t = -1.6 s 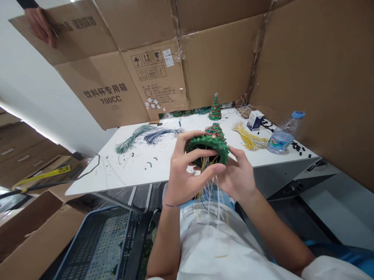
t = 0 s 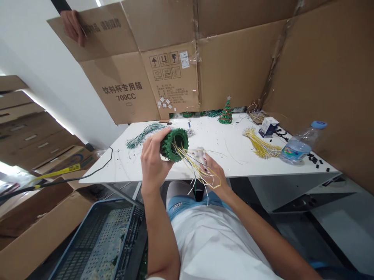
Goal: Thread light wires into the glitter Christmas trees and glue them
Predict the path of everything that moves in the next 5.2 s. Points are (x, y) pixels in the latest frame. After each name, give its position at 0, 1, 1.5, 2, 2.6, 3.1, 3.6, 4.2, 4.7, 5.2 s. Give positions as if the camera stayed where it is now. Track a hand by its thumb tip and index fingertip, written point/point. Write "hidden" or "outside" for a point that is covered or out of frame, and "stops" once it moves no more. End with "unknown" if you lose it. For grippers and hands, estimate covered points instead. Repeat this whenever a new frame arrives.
large green glitter Christmas tree with wires: (174, 145) (179, 146) (179, 147) (181, 147) (181, 147) (181, 147) (180, 146) (173, 139) (197, 147) (216, 151)
white hot glue gun: (199, 157) (201, 162) (202, 162) (202, 162) (202, 162) (201, 162) (200, 160) (210, 153) hidden hidden
left hand: (178, 150)/(172, 130) (175, 154)/(182, 136) (176, 154)/(185, 136) (177, 154)/(186, 136) (178, 153)/(187, 136) (177, 154)/(186, 136) (177, 153)/(185, 135) (179, 144)/(166, 127) (198, 148)/(189, 134) (209, 154)/(227, 141)
right hand: (200, 166)/(201, 156) (196, 172)/(193, 171) (198, 172)/(193, 171) (198, 172)/(194, 169) (196, 172)/(194, 174) (197, 172)/(193, 172) (195, 169)/(193, 170) (208, 161)/(206, 154) (203, 166)/(203, 164) unknown

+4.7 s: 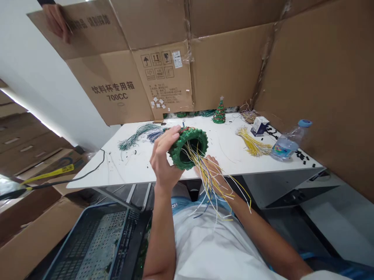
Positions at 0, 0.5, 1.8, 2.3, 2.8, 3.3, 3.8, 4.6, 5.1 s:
large green glitter Christmas tree with wires: (188, 148) (207, 152) (208, 139) (204, 133) (211, 135) (199, 140) (195, 135) (204, 133) (191, 133)
left hand: (189, 149)/(179, 135) (201, 155)/(217, 141) (221, 180)/(199, 133) (208, 180)/(192, 129) (215, 180)/(206, 137) (205, 167)/(201, 137) (191, 155)/(192, 130) (203, 155)/(196, 128) (182, 144)/(187, 134)

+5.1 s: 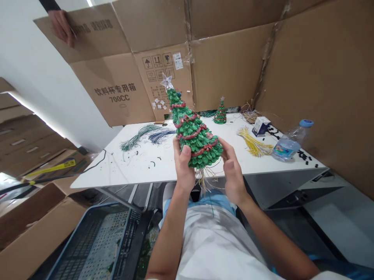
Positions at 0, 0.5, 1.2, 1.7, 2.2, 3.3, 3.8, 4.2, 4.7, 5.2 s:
large green glitter Christmas tree with wires: (191, 134) (199, 134) (208, 132) (206, 133) (195, 138) (192, 138) (171, 139) (179, 138) (189, 140) (201, 142)
single yellow light wire: hidden hidden hidden hidden hidden hidden hidden (252, 156) (226, 129) (250, 139)
left hand: (183, 145)/(188, 135) (191, 149)/(188, 137) (185, 145)/(198, 130) (199, 147)/(203, 131) (183, 144)/(193, 134) (184, 144)/(192, 133) (159, 140)/(170, 132) (169, 140)/(178, 134) (182, 140)/(188, 141) (197, 143)/(199, 141)
right hand: (227, 161)/(218, 138) (222, 162)/(216, 142) (229, 158)/(221, 149) (220, 163)/(225, 146) (210, 169)/(221, 144) (202, 173)/(222, 146) (247, 137)/(237, 144) (230, 158)/(232, 157) (233, 142)/(232, 149) (241, 142)/(235, 141)

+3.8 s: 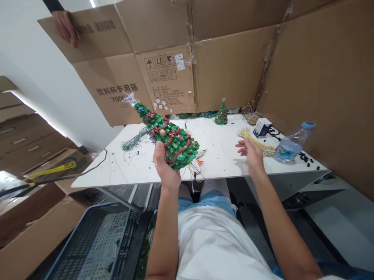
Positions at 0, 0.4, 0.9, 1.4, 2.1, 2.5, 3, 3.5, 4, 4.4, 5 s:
large green glitter Christmas tree with wires: (169, 139) (178, 138) (188, 140) (200, 142) (206, 145) (209, 146) (207, 145) (209, 145) (208, 145) (208, 145) (205, 144)
single yellow light wire: hidden (252, 157) (226, 129) (250, 140) (264, 163) (265, 183) (252, 201) (247, 199) (243, 202) (249, 195) (244, 188)
left hand: (157, 140)/(169, 131) (168, 140)/(177, 134) (181, 140)/(187, 141) (195, 143)/(199, 141) (204, 145)/(205, 144) (208, 146)/(209, 144) (207, 145)/(207, 144) (208, 146)/(208, 143) (207, 146)/(208, 143) (209, 146)/(208, 144) (208, 143)/(206, 143)
right hand: (247, 138)/(237, 145) (229, 159)/(232, 158) (233, 143)/(232, 149) (240, 143)/(235, 142) (227, 157)/(227, 157) (222, 161)/(218, 160) (216, 170)/(208, 168) (219, 167)/(211, 165) (216, 170)/(208, 167) (218, 164)/(212, 164) (217, 159)/(211, 155)

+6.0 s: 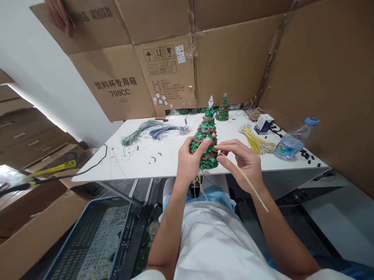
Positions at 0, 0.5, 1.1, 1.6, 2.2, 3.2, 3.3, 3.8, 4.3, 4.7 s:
large green glitter Christmas tree with wires: (206, 141) (209, 141) (211, 143) (214, 146) (224, 152) (221, 151) (222, 151) (223, 155) stops
single yellow light wire: (245, 177) (248, 171) (249, 158) (236, 135) hidden hidden hidden hidden hidden (245, 146)
left hand: (210, 139)/(207, 141) (214, 139)/(210, 143) (216, 141)/(211, 144) (206, 137)/(212, 151) (219, 146)/(219, 148) (220, 155)/(221, 158) stops
right hand: (217, 156)/(215, 151) (218, 154)/(221, 151) (221, 152)/(222, 151) (226, 144)/(224, 144) (228, 146)/(220, 143) (235, 143)/(227, 145) (235, 143)/(228, 145) (241, 142)/(226, 149) (238, 142)/(225, 147) (234, 144)/(224, 149)

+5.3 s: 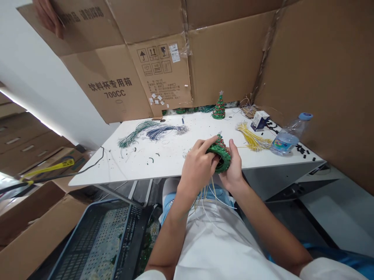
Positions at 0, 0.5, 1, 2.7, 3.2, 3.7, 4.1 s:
large green glitter Christmas tree with wires: (220, 154) (222, 154) (218, 154) (222, 160) (219, 160) (211, 158) (208, 155)
single yellow light wire: (241, 146) hidden hidden (245, 157) (242, 154) (227, 150) hidden
left hand: (215, 156)/(217, 161) (219, 154)/(219, 162) (217, 156)/(215, 164) (219, 159)/(216, 167) (213, 157)/(213, 164) (203, 155)/(203, 160) (199, 154)/(198, 159)
right hand: (229, 138)/(219, 144) (224, 140)/(221, 141) (223, 141)/(219, 141) (220, 142)/(219, 148) (220, 141)/(216, 148) (231, 131)/(212, 144) (228, 135)/(212, 145)

